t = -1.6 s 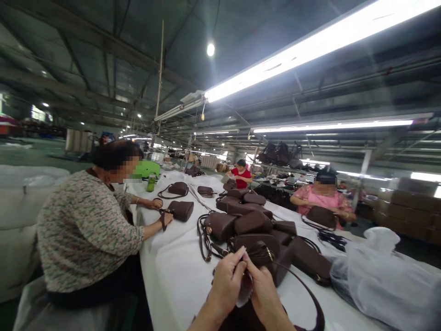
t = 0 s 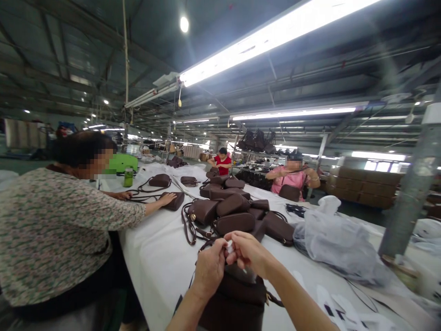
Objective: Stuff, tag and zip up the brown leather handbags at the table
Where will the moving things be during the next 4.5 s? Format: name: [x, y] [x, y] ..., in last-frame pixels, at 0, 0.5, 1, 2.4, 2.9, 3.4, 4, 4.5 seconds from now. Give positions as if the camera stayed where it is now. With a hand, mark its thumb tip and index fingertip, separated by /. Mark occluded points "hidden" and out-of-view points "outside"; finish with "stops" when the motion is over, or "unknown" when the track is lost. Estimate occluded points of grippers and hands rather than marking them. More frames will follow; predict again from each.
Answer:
white serrated paper tie: [230, 248] [230, 240] [229, 230] [232, 263] hidden hidden hidden hidden
left hand: [222, 250]/[227, 248] [223, 245]/[225, 250] [237, 252]/[229, 258] [227, 307]/[235, 290] [240, 308]/[241, 325] [225, 303]/[226, 296] [232, 270]/[233, 265] [217, 258]/[223, 257]
right hand: [228, 238]/[225, 238] [231, 223]/[229, 227] [229, 208]/[224, 209] [246, 282]/[234, 285] [244, 297]/[239, 301] [235, 287]/[233, 289] [238, 266]/[231, 259] [265, 274]/[257, 273]

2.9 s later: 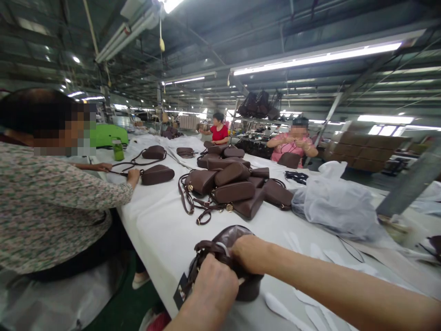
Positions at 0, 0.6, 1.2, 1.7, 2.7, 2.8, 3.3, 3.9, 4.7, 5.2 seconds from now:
brown leather handbag: [231, 265] [231, 259] [243, 272] [239, 266] [247, 281] [246, 283] [246, 283] [227, 284] [223, 288] [231, 296]
left hand: [238, 273]/[239, 287] [222, 272]/[223, 266] [230, 244]/[231, 238] [213, 231]/[220, 230] [266, 279]/[272, 267] [254, 266]/[262, 255] [265, 272]/[268, 257] [268, 274]/[273, 257] [255, 276]/[261, 281] [236, 255]/[239, 263]
right hand: [242, 263]/[236, 268] [233, 257]/[231, 257] [237, 241]/[230, 233] [265, 244]/[257, 242] [268, 249]/[263, 236] [265, 252]/[259, 235] [267, 246]/[263, 232] [260, 254]/[250, 244] [276, 282]/[273, 250] [246, 276]/[248, 277]

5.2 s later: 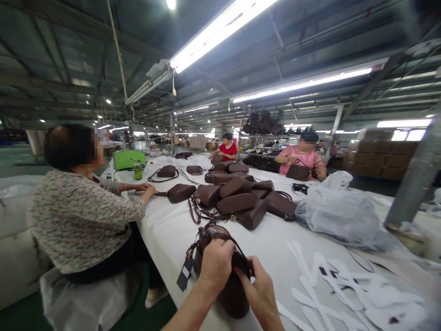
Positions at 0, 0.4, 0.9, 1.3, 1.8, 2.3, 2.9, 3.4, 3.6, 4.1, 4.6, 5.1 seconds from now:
brown leather handbag: [225, 274] [231, 275] [248, 284] [242, 283] [243, 291] [239, 296] [252, 304] [256, 304] [255, 301] [260, 301] [262, 301] [287, 309]
left hand: [230, 246]/[232, 253] [219, 241]/[220, 247] [226, 255]/[225, 260] [223, 272]/[226, 250] [230, 289]/[230, 255] [224, 286]/[237, 264] [249, 317]/[250, 272] [255, 320]/[249, 274] [250, 306]/[247, 268] [259, 309]/[252, 269] [263, 299]/[260, 267] [259, 274]/[261, 262]
right hand: [239, 265]/[242, 267] [248, 268]/[255, 273] [274, 264]/[268, 260] [252, 253]/[249, 260] [239, 263]/[235, 260] [242, 266]/[240, 269] [253, 273]/[253, 278] [266, 285]/[256, 287] [257, 289]/[251, 286] [265, 290]/[261, 293] [261, 288]/[263, 289] [260, 269]/[252, 252]

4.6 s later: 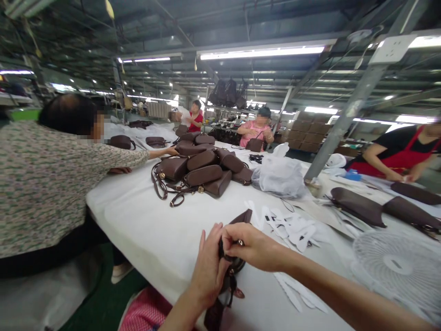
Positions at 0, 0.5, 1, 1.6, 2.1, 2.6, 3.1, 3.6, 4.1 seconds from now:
brown leather handbag: [231, 263] [252, 263] [254, 269] [251, 278] [252, 279] [243, 265] [240, 265] [245, 268] [244, 269]
left hand: [230, 259]/[228, 233] [228, 240]/[229, 229] [229, 251]/[237, 246] [224, 237]/[228, 246] [226, 234]/[231, 235] [222, 224]/[226, 231] [217, 220]/[220, 223] [231, 249]/[232, 243] [223, 236]/[225, 243]
right hand: [232, 254]/[234, 255] [230, 237]/[222, 222] [254, 254]/[248, 242] [265, 283]/[261, 254] [272, 266]/[261, 259] [269, 256]/[259, 237] [262, 256]/[258, 234] [263, 258]/[253, 240] [257, 256]/[254, 234]

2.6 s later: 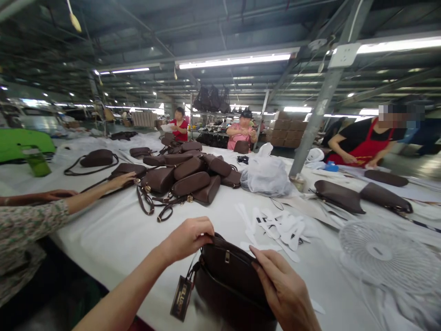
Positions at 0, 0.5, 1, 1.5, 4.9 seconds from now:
left hand: [208, 237]/[213, 245] [204, 234]/[207, 236] [220, 264]/[220, 258] [211, 250]/[214, 258] [172, 249]/[172, 240]
right hand: [259, 266]/[247, 246] [253, 267]/[246, 243] [253, 268]/[241, 250] [247, 266]/[243, 243] unknown

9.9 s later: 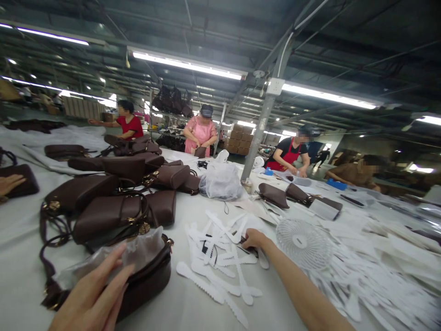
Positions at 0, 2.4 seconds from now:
brown leather handbag: [127, 280] [97, 320]
clear plastic air cushion: [124, 256] [110, 271]
left hand: [120, 287]/[133, 270] outside
right hand: [242, 242]/[245, 240] outside

